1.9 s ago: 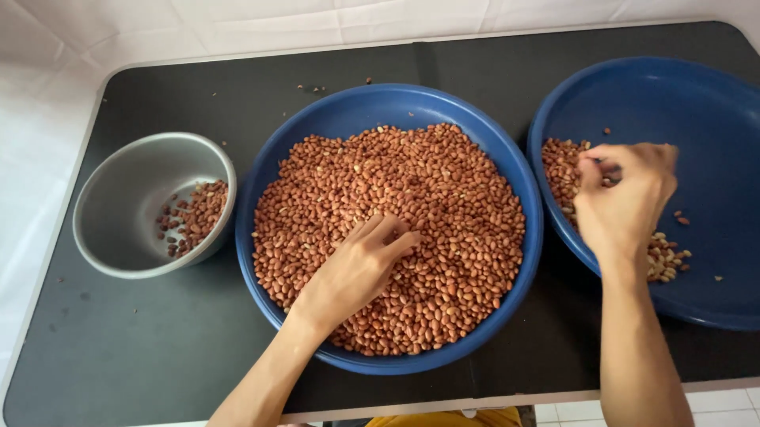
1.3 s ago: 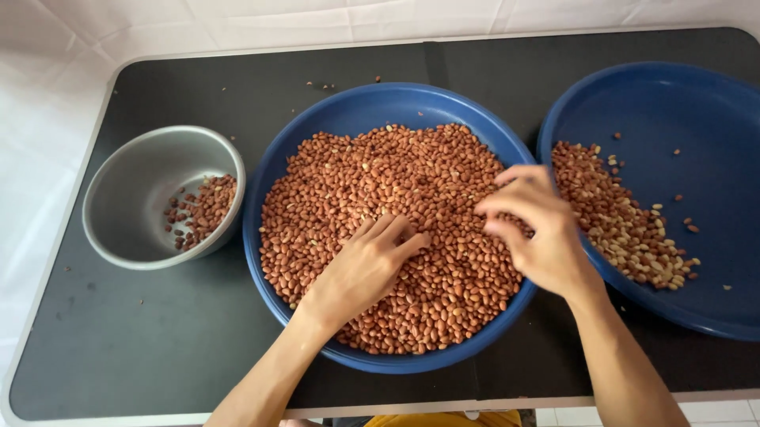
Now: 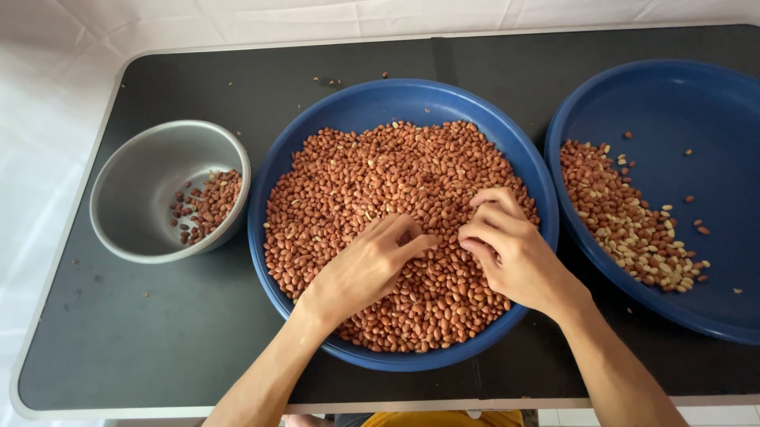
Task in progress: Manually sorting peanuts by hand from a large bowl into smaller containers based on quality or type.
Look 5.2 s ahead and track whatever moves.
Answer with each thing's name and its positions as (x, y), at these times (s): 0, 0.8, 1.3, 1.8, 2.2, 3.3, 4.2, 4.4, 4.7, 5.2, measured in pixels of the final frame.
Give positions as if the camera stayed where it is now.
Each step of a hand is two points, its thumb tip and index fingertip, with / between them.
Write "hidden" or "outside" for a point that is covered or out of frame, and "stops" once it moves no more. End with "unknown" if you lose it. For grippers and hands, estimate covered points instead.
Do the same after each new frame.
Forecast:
left hand: (413, 255)/(428, 254) (385, 246)/(429, 239) (381, 231)/(404, 226) (414, 281)/(423, 276) (408, 283)/(424, 276) (425, 288)/(444, 276) (427, 278)/(443, 263) (432, 270)/(439, 265) stops
right hand: (462, 238)/(458, 246) (460, 254)/(460, 259) (460, 249)/(463, 258) (465, 238)/(463, 251) stops

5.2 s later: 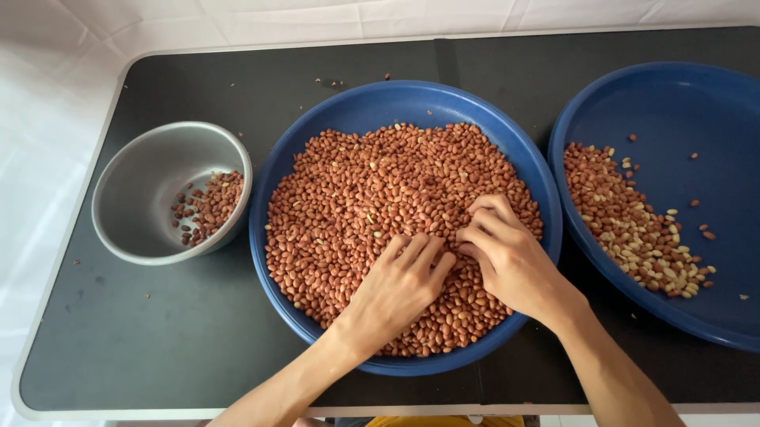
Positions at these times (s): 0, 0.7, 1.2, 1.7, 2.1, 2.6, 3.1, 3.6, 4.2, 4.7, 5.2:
left hand: (432, 267)/(437, 265) (450, 279)/(456, 279) (446, 279)/(472, 274) (451, 277)/(470, 281) (426, 262)/(457, 268) (369, 224)/(397, 229) (353, 213)/(362, 204) (360, 237)/(384, 217) (392, 230)/(394, 228) (386, 228)/(392, 231) (417, 292)/(433, 302)
right hand: (467, 236)/(462, 252) (470, 237)/(458, 248) (465, 234)/(456, 248) (464, 234)/(457, 246) (466, 232)/(459, 240) (480, 217)/(486, 234) (504, 204)/(503, 205) (484, 226)/(472, 227) (429, 276)/(409, 277) (454, 269)/(418, 279) (485, 214)/(485, 225)

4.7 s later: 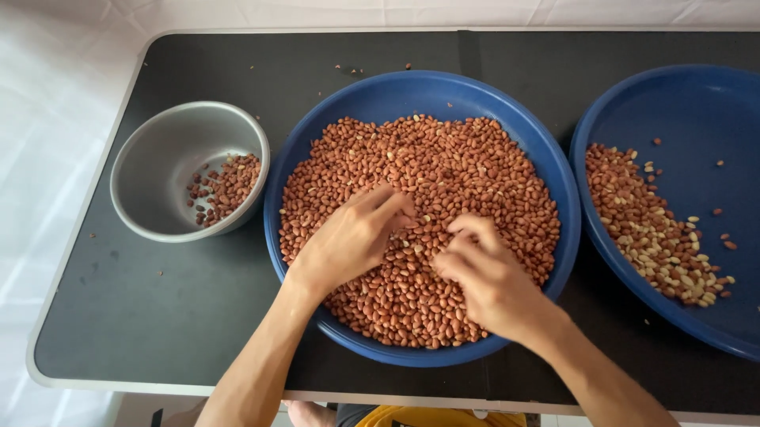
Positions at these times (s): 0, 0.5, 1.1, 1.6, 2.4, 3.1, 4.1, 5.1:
left hand: (405, 220)/(410, 223) (432, 285)/(448, 296) (449, 292)/(463, 284) (424, 249)/(443, 248) (406, 230)/(433, 237) (431, 270)/(449, 260) (474, 281)/(498, 291) (405, 234)/(425, 231)
right hand: (469, 265)/(432, 272) (505, 211)/(504, 222) (502, 212)/(500, 222) (500, 215)/(498, 224) (496, 217)/(497, 222) (499, 217)/(495, 222) (497, 215)/(496, 225) (504, 220)/(501, 227)

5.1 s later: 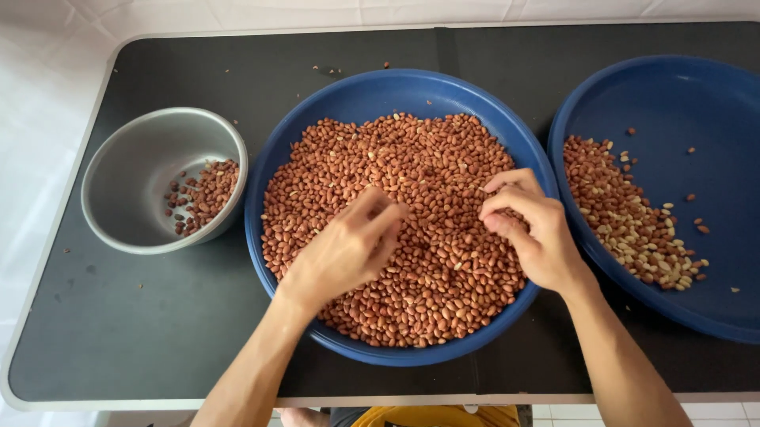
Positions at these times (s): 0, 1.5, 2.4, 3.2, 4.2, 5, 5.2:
left hand: (387, 234)/(406, 230) (390, 221)/(385, 222) (401, 225)/(407, 220) (387, 212)/(397, 208) (423, 268)/(454, 257) (430, 267)/(441, 253) (429, 260)/(441, 247)
right hand: (483, 215)/(482, 223) (539, 173)/(532, 170) (457, 260)/(448, 258) (469, 254)/(454, 252) (505, 209)/(479, 203) (616, 163)/(609, 147) (593, 170)/(595, 150)

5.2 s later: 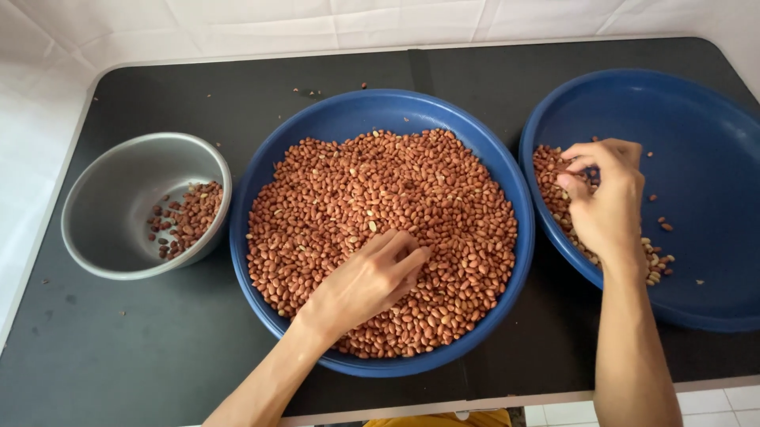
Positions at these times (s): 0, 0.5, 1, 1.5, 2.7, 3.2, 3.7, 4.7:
left hand: (415, 270)/(426, 257) (405, 275)/(427, 254) (405, 261)/(430, 242) (399, 265)/(435, 254) (423, 270)/(417, 265) (427, 291)/(439, 286) (398, 276)/(427, 264) (401, 250)/(404, 253)
right hand: (563, 176)/(563, 158) (495, 219)/(496, 217) (454, 242)/(456, 254) (453, 268)/(458, 273) (445, 275)/(444, 278) (465, 236)/(453, 239) (584, 179)/(572, 162) (439, 255)/(434, 254)

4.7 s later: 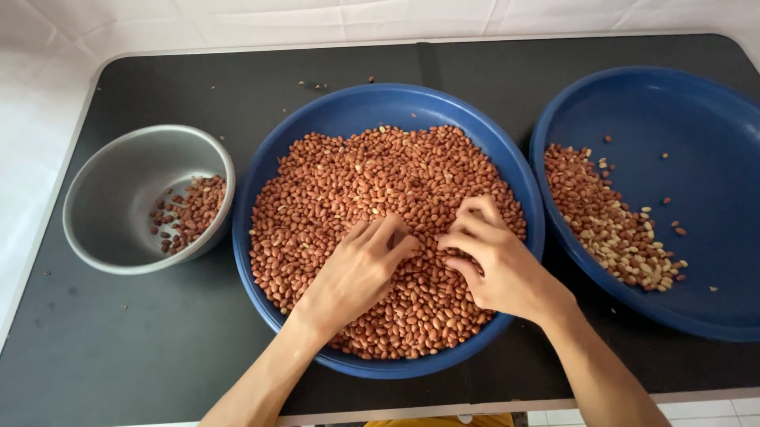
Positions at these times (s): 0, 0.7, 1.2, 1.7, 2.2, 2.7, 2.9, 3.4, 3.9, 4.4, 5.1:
left hand: (405, 252)/(408, 255) (410, 250)/(420, 242) (389, 238)/(390, 237) (345, 209)/(344, 210) (428, 287)/(435, 263) (371, 233)/(376, 225) (385, 243)/(399, 229) (407, 270)/(419, 263) (411, 258)/(412, 250) (450, 313)/(451, 308) (435, 304)/(455, 296)
right hand: (445, 257)/(439, 256) (447, 241)/(436, 241) (458, 237)/(454, 240) (463, 222)/(458, 224) (454, 235)/(442, 240) (453, 238)/(439, 241) (454, 233)/(444, 235) (457, 228)/(442, 234) (459, 228)/(445, 240) (460, 224)/(452, 235) (460, 230)/(450, 232)

